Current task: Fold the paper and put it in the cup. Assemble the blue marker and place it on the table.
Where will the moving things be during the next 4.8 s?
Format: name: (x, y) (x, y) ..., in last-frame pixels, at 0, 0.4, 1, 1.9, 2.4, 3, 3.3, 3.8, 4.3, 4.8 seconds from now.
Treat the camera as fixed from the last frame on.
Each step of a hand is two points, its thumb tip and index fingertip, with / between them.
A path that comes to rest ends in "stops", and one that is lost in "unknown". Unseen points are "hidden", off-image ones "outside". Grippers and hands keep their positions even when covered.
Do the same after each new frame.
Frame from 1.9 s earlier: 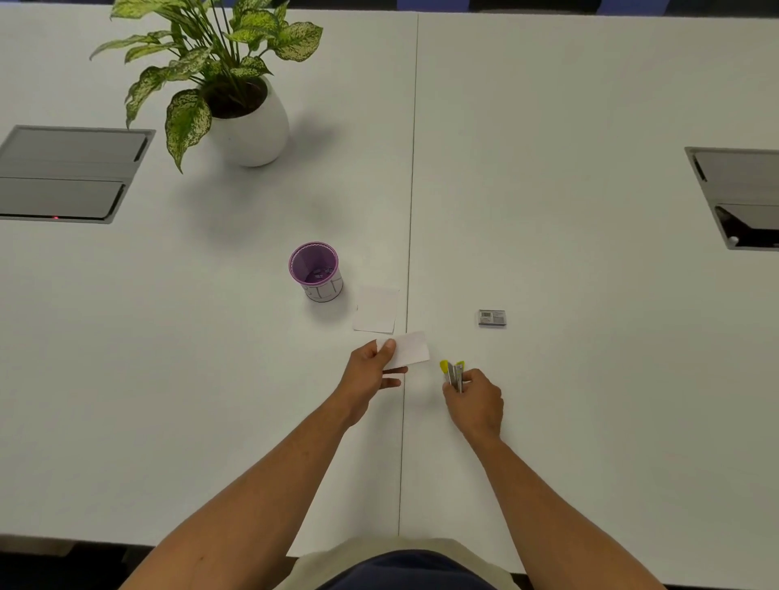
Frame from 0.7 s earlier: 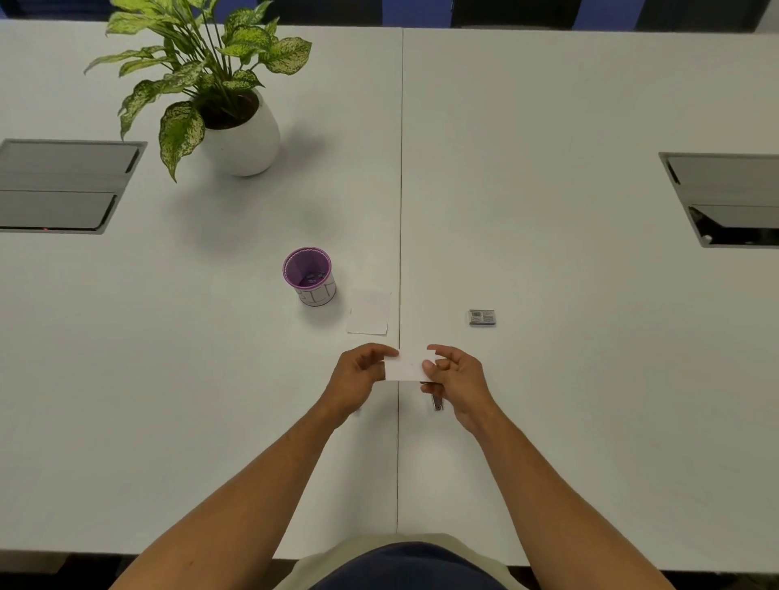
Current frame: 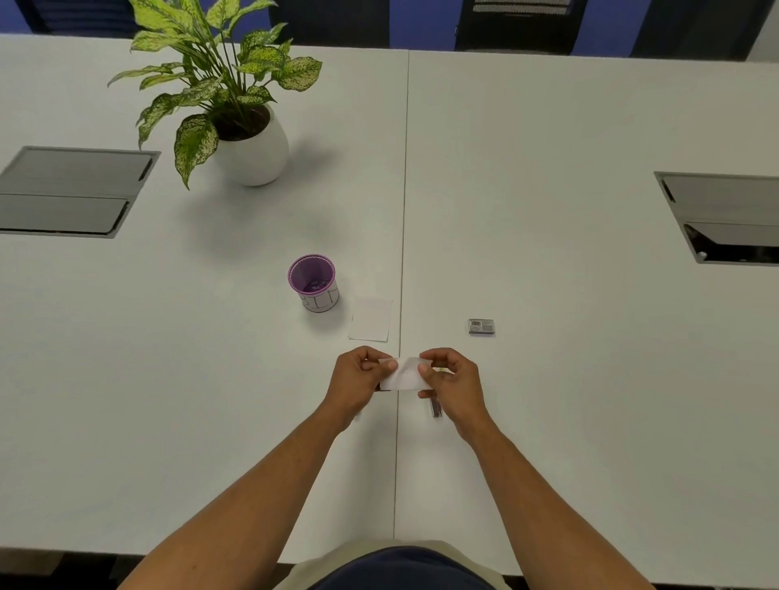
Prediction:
folded white paper: (405, 375) (404, 377) (391, 376) (335, 279) (322, 278) stops
blue-tipped metal stapler: (357, 417) (357, 417) (357, 417) (357, 417) (357, 417) (357, 417) (357, 417) (365, 394) (370, 396) (375, 362)
left hand: (394, 364)/(391, 365) (389, 362)/(390, 354) (371, 363)/(376, 352) (292, 281)/(289, 272) (292, 280)/(289, 266) (294, 292)/(287, 292) (336, 351)/(334, 345) (348, 378)/(355, 365) (362, 368)/(366, 363) (349, 350)/(360, 353)
right hand: (420, 366)/(421, 356) (419, 368)/(419, 366) (404, 368)/(407, 365) (358, 280)/(352, 272) (322, 270)/(325, 261) (359, 293)/(366, 297) (376, 367)/(382, 365) (363, 377)/(361, 368) (369, 374)/(369, 371) (376, 353)/(372, 354)

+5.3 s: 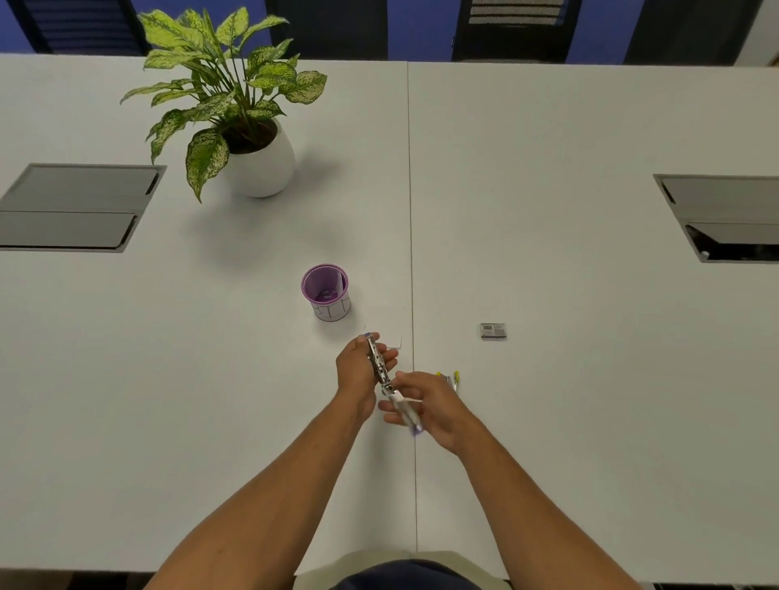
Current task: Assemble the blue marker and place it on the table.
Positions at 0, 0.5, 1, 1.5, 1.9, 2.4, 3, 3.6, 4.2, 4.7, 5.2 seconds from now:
blue-tipped metal stapler: (389, 387) (397, 393) (402, 395) (400, 394) (399, 398) (399, 401) (391, 397) (384, 391) (384, 385) (386, 435) (386, 435)
left hand: (365, 342)/(381, 340) (387, 344)/(392, 332) (390, 357)/(399, 337) (393, 366)/(398, 360) (396, 377)/(406, 364) (395, 387)/(404, 379) (391, 404)/(397, 389) (375, 407)/(386, 397) (382, 405)/(385, 385) (444, 349)/(440, 331) (484, 334)/(491, 333)
right hand: (394, 378)/(388, 387) (399, 375)/(385, 380) (403, 375)/(387, 377) (403, 377)/(387, 375) (406, 385)/(390, 382) (403, 374)/(387, 381) (396, 380)/(391, 383) (388, 380)/(387, 382) (394, 371)/(395, 379) (488, 343)/(485, 343) (501, 334)/(499, 328)

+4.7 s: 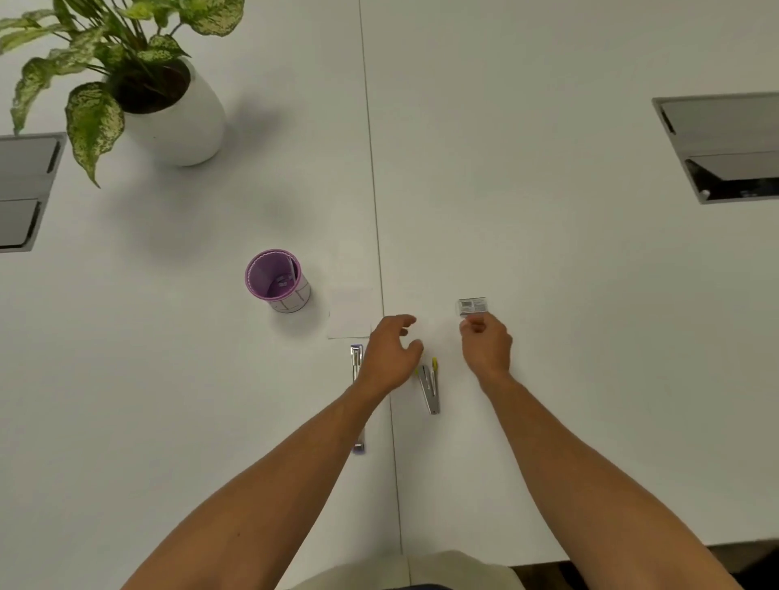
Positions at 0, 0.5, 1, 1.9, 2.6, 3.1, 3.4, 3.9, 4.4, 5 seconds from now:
small staple box: (472, 307) (470, 305) (441, 319) (393, 368) (398, 359) (398, 356) (400, 357) (396, 362) stops
left hand: (417, 341)/(413, 319) (462, 316)/(471, 314) (432, 334)/(426, 308) (381, 390)/(377, 362) (380, 380)/(375, 363) (374, 360)/(368, 357) (372, 360)/(369, 358) (366, 365)/(372, 374) (362, 365)/(371, 382) (364, 362)/(365, 365)
right hand: (467, 325)/(465, 324) (482, 311)/(480, 303) (450, 323)/(456, 310) (404, 369)/(402, 369) (391, 363)/(401, 357) (390, 360)/(401, 353) (392, 362)/(404, 356) (387, 366)/(401, 361) stops

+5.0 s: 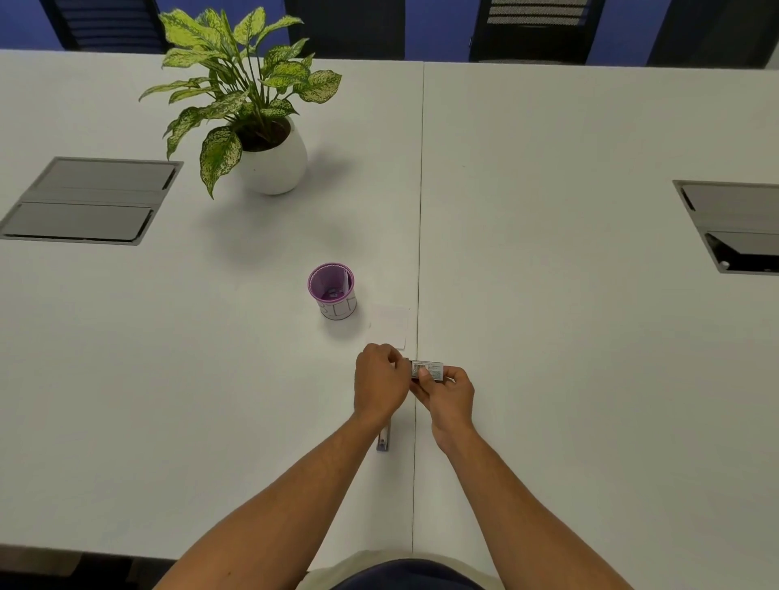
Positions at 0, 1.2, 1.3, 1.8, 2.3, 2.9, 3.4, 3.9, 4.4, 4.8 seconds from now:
small staple box: (427, 371) (438, 383) (439, 383) (434, 382) (439, 387) (439, 386) (435, 384) (430, 388) (433, 399) (478, 369)
left hand: (400, 359)/(401, 362) (359, 392)/(361, 399) (352, 386)/(354, 394) (402, 378)/(407, 375) (414, 388)/(416, 380) (420, 385)/(420, 380) (417, 383)/(418, 380) (418, 389)/(411, 387) (410, 373)/(414, 385) (394, 401)/(390, 375)
right hand: (420, 371)/(430, 367) (435, 384)/(445, 381) (435, 384)/(445, 382) (430, 383)/(437, 381) (432, 386)/(439, 383) (431, 387)/(438, 371) (429, 385)/(437, 369) (421, 390)/(422, 370) (427, 404)/(431, 385) (481, 375)/(484, 361)

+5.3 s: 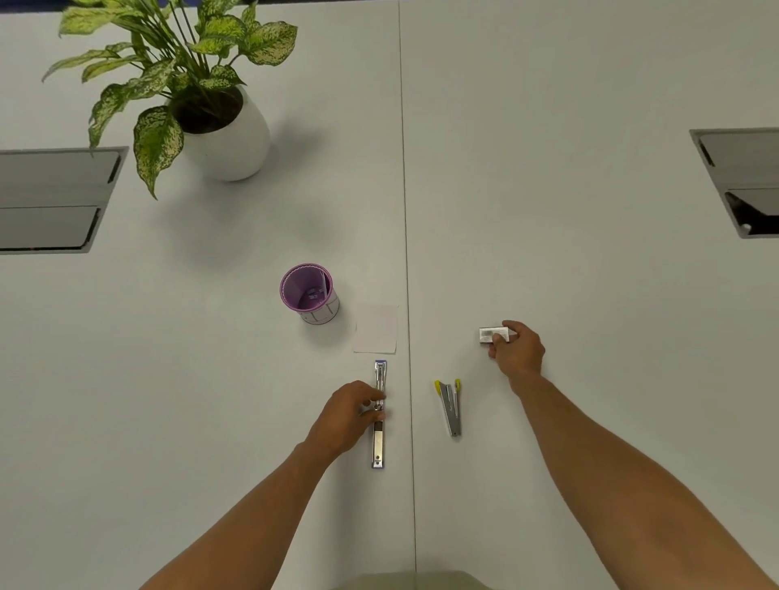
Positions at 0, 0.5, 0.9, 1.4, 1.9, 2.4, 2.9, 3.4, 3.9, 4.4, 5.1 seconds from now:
blue-tipped metal stapler: (379, 414) (378, 416) (391, 408) (404, 414) (404, 422) stops
left hand: (381, 412)/(383, 398) (373, 405)/(378, 401) (384, 404)/(390, 398) (396, 419)/(404, 401) (355, 414)/(351, 395) (354, 411)/(359, 409) (367, 404)/(367, 400) (387, 398)/(396, 403) (389, 406)/(393, 396) (396, 401)/(398, 372) (391, 394)/(395, 389)
right hand: (498, 340)/(504, 328) (487, 342)/(492, 332) (400, 394)/(398, 391) (398, 398)/(383, 401) (397, 408)/(383, 407) (402, 412)/(388, 412) (398, 414)/(386, 413) (396, 413)/(381, 412) stops

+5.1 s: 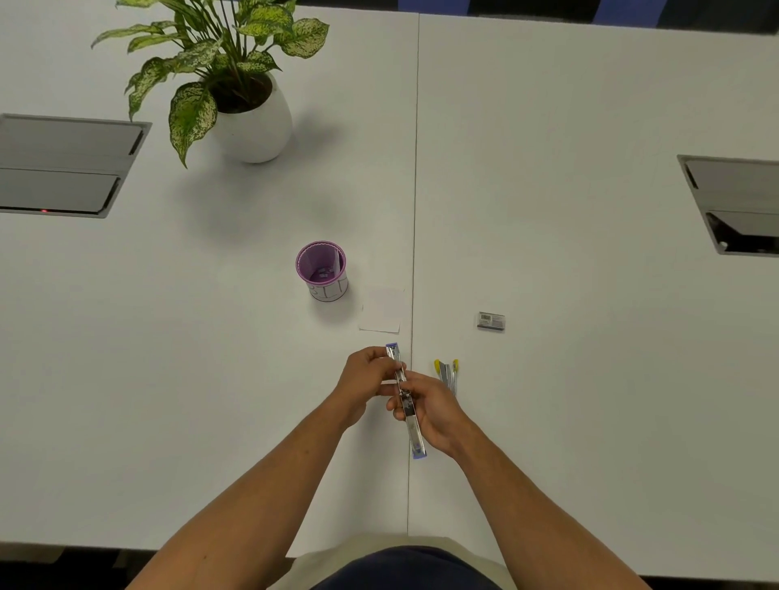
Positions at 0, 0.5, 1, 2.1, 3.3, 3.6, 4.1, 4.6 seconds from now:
blue-tipped metal stapler: (407, 400) (408, 398) (407, 398) (414, 392) (414, 399) (404, 391) (404, 375) (405, 378)
left hand: (396, 364)/(400, 360) (391, 361)/(397, 361) (389, 348)/(395, 358) (405, 345)/(404, 345) (401, 358)/(400, 341) (389, 358)/(382, 338) (399, 367)/(398, 341) (407, 358)/(405, 350)
right hand: (399, 385)/(383, 378) (401, 382)/(384, 383) (403, 376)/(384, 380) (408, 359)/(393, 371) (404, 375)/(391, 378) (399, 385)/(392, 380) (402, 364)/(405, 365) (400, 364)/(401, 359)

